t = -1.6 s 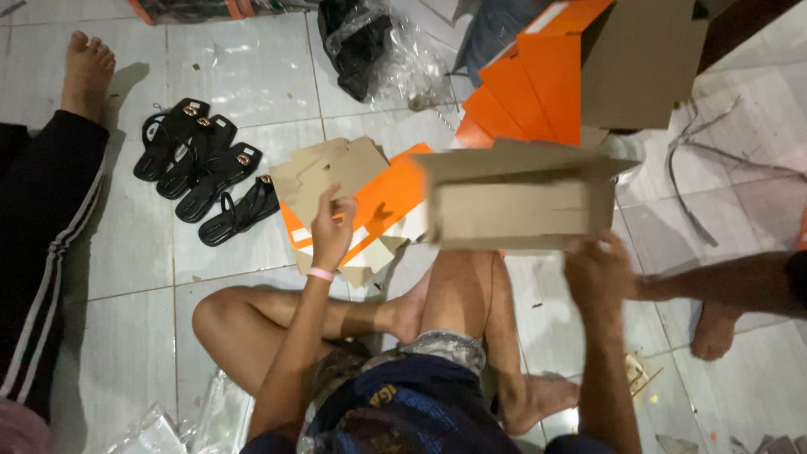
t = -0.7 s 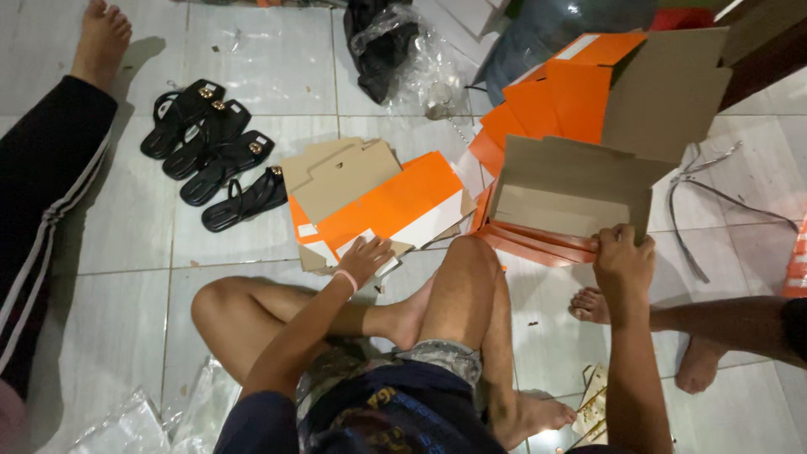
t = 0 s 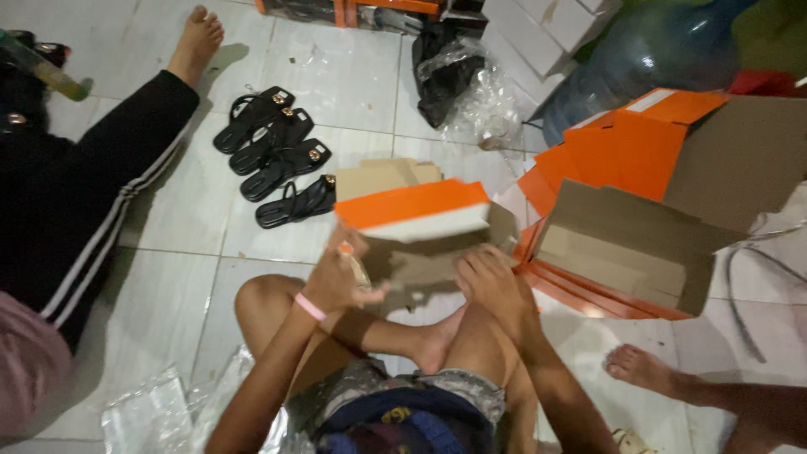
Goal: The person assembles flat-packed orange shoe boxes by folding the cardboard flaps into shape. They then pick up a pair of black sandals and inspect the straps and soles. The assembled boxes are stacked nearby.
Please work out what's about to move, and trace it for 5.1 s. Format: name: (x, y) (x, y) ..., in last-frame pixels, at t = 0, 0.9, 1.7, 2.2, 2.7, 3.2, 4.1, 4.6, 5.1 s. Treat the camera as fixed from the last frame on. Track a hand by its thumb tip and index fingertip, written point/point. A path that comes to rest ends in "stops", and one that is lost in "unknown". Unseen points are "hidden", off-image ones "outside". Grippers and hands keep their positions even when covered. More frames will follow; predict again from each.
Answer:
orange shoe box: (624, 252) (624, 252) (624, 252) (624, 252) (624, 252) (624, 252) (577, 289) (621, 257) (583, 286)
orange shoe box: (416, 227) (417, 219) (407, 213) (408, 215) (455, 248) (722, 262) (639, 249) (621, 210) (648, 248)
stack of nested orange boxes: (586, 290) (586, 290) (586, 290) (586, 290) (586, 290) (586, 290) (596, 301) (631, 291) (609, 295)
left hand: (383, 286)/(358, 248) (387, 222)/(391, 204) (378, 222)/(371, 217) (380, 222)/(369, 210) (348, 266)/(341, 245) (544, 273)/(544, 237) (533, 258)/(526, 250) (511, 236)/(503, 221) (549, 277)/(545, 256)
right hand: (452, 279)/(458, 264) (459, 216)/(476, 208) (449, 213)/(451, 202) (442, 209)/(449, 191) (501, 295)/(541, 268) (740, 335)/(763, 342) (679, 313)/(680, 297) (628, 302)/(675, 285) (620, 306)/(670, 307)

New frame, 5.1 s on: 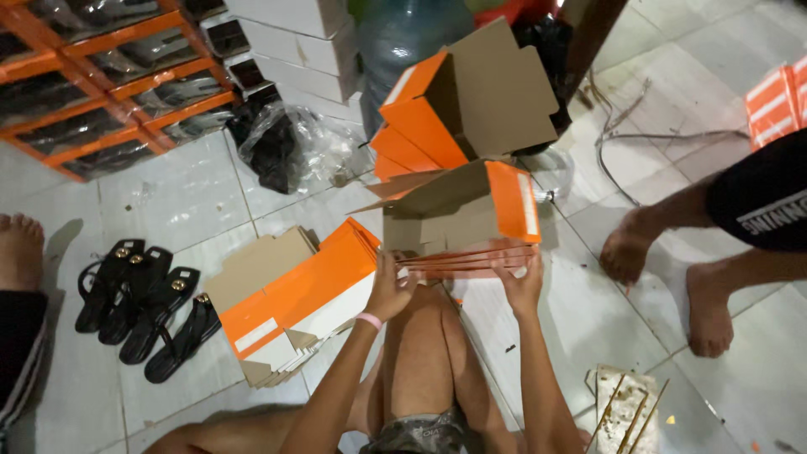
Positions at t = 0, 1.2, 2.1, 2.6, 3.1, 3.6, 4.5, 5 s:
orange shoe box: (456, 214) (464, 177) stops
orange shoe box: (296, 293) (277, 289) (257, 290) (269, 290) (273, 290) (288, 286) (303, 274) (327, 254)
stack of nested orange boxes: (460, 266) (490, 222) stops
left hand: (416, 273)/(404, 257) (271, 368)/(273, 341) (206, 331)/(180, 310) (224, 323)/(223, 302) (230, 321)/(201, 303) (240, 315)/(220, 303) (206, 285)/(222, 301) (137, 419)/(99, 428)
right hand: (494, 261)/(532, 239) (310, 367)/(299, 336) (256, 303)/(272, 278) (286, 279)/(290, 266) (289, 295)/(286, 286) (286, 286)/(294, 249) (328, 296)/(319, 281) (272, 340)/(270, 325)

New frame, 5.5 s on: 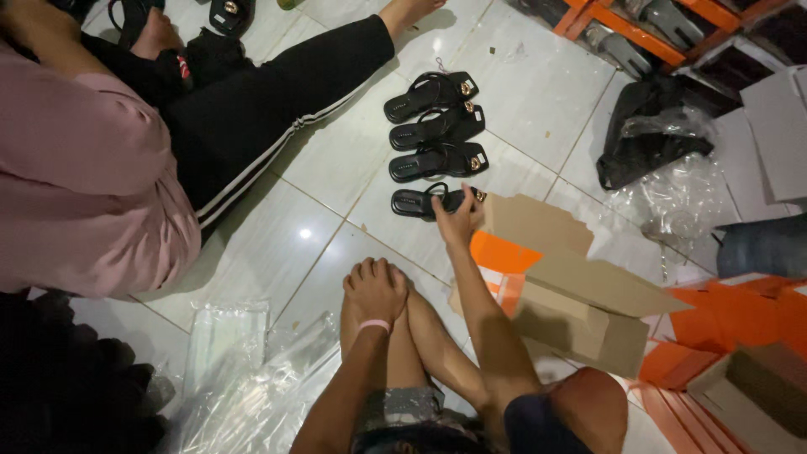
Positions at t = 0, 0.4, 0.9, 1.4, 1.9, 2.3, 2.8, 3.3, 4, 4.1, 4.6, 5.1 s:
black sandal with gold buckle: (438, 161) (435, 165) (429, 200) (447, 332) (387, 355) (417, 340) (441, 381) (438, 417) (428, 452) outside (445, 446) (429, 392)
black sandal with gold buckle: (432, 202) (431, 206) (434, 244) (465, 393) (462, 397) (485, 412) stops
left hand: (395, 272)/(384, 265) (394, 272)/(384, 263) (393, 267)/(384, 261) (387, 362)/(405, 338) (403, 450)/(354, 385) outside/(382, 409) outside/(404, 429) outside/(431, 452) outside outside outside outside/(429, 449)
right hand: (434, 204)/(463, 189) (424, 167)/(437, 164) (454, 196)/(449, 197) (455, 353)/(442, 347) (463, 367)/(448, 352) (482, 414)/(481, 387) outside (461, 430)/(454, 428) outside outside outside (466, 451)/(462, 444)

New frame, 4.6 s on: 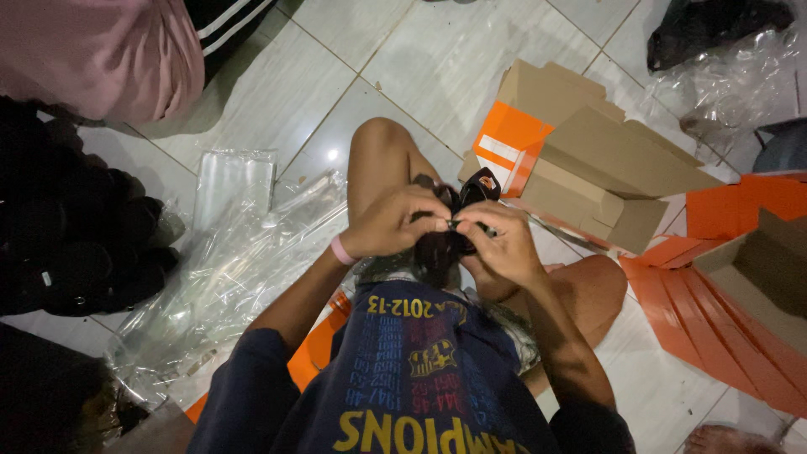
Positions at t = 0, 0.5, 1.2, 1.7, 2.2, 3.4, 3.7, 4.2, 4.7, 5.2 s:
black sandal with gold buckle: (435, 233) (425, 205) (419, 229) (419, 232) (414, 240) (450, 255) (457, 277) (467, 272) (453, 241) (460, 259)
left hand: (440, 230)/(443, 226) (419, 247)/(420, 238) (422, 268)/(421, 265) (413, 265)/(416, 260) (419, 275)/(416, 274) (445, 269)/(424, 265) (428, 262)/(410, 261) (447, 280)/(434, 274) (461, 280)/(450, 275) (448, 268)/(436, 270)
right hand: (462, 229)/(461, 225) (454, 243)/(451, 240) (428, 263)/(430, 267) (436, 272)/(435, 274) (443, 281)/(445, 287) (459, 285)/(461, 287) (467, 296)/(469, 299) (466, 287)/(468, 291) (466, 286)/(464, 283) (495, 294)/(493, 294)

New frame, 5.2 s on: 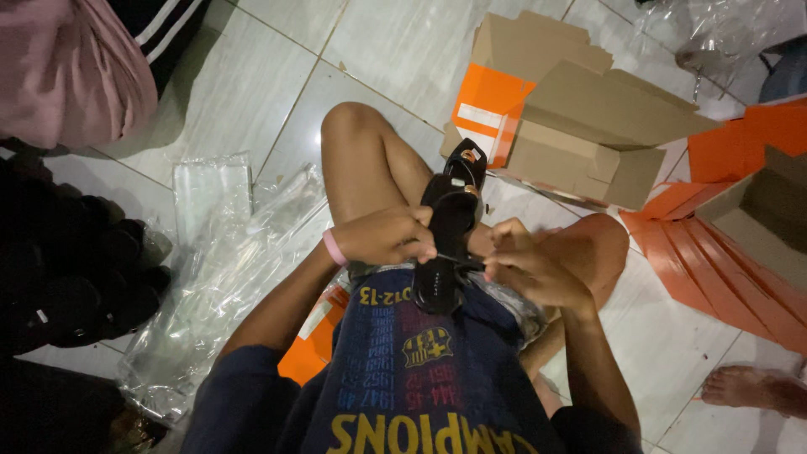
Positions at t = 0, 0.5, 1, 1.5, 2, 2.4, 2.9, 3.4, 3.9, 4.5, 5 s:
black sandal with gold buckle: (445, 243) (425, 234) (396, 191) (389, 175) (384, 178) (385, 182) (387, 180) (385, 199) (391, 191) stops
black sandal with gold buckle: (464, 168) (464, 168) (460, 196) (467, 187) stops
left hand: (433, 256)/(422, 259) (427, 268)/(418, 272) (378, 210)/(383, 216) (369, 201)/(364, 185) (357, 188)/(351, 173) (374, 185)/(374, 184) (384, 193)/(381, 188) (379, 216)/(373, 214) (405, 190)/(401, 193) (419, 175)/(406, 190) (395, 194)/(388, 198)
right hand: (486, 274)/(485, 273) (462, 280)/(463, 277) (466, 220)/(456, 211) (412, 203)/(408, 193) (419, 190)/(413, 182) (410, 173)/(405, 176) (394, 175)/(383, 178) (415, 169)/(406, 170) (420, 169)/(409, 172) (417, 172)/(411, 173) (426, 168)/(418, 171)

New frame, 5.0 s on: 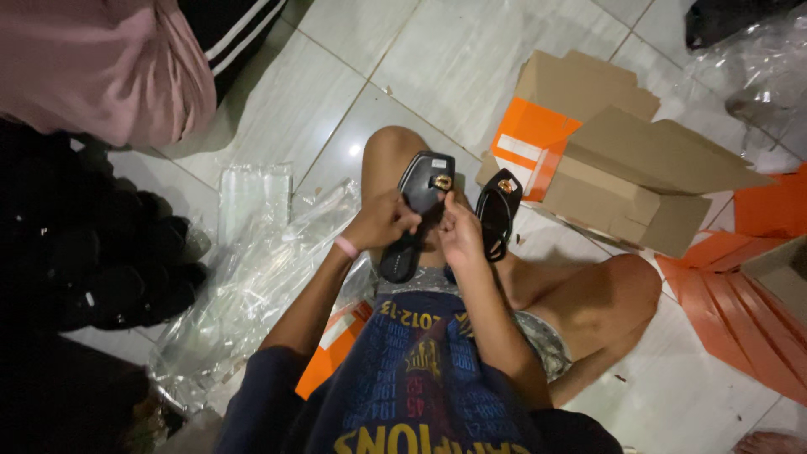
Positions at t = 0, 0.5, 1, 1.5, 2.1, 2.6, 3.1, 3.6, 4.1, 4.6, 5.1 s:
black sandal with gold buckle: (416, 214) (424, 213) (430, 210) (433, 208) (428, 213) (418, 218) (420, 215) (427, 207) (426, 207) (420, 215) (424, 209)
black sandal with gold buckle: (494, 218) (494, 218) (494, 218) (494, 218) (494, 218) (494, 218) (494, 218) (494, 218) (494, 218) (494, 218) (479, 223)
left hand: (418, 217)/(410, 220) (419, 224)/(416, 225) (422, 220)/(421, 223) (427, 222)/(425, 223) (423, 224)/(421, 224) (412, 230)/(409, 234) (437, 217)/(430, 218) (441, 214)/(432, 216) (438, 223)/(425, 230) (426, 229)/(425, 211) (401, 223)/(399, 204)
right hand: (450, 192)/(442, 194) (453, 197)/(443, 201) (431, 212)/(420, 211) (441, 208)/(431, 213) (441, 206)/(432, 211) (443, 207)/(433, 210) (448, 205)/(440, 206) (454, 202)/(447, 200) (460, 200)/(451, 203) (461, 211)/(449, 217) (486, 261)/(491, 254)

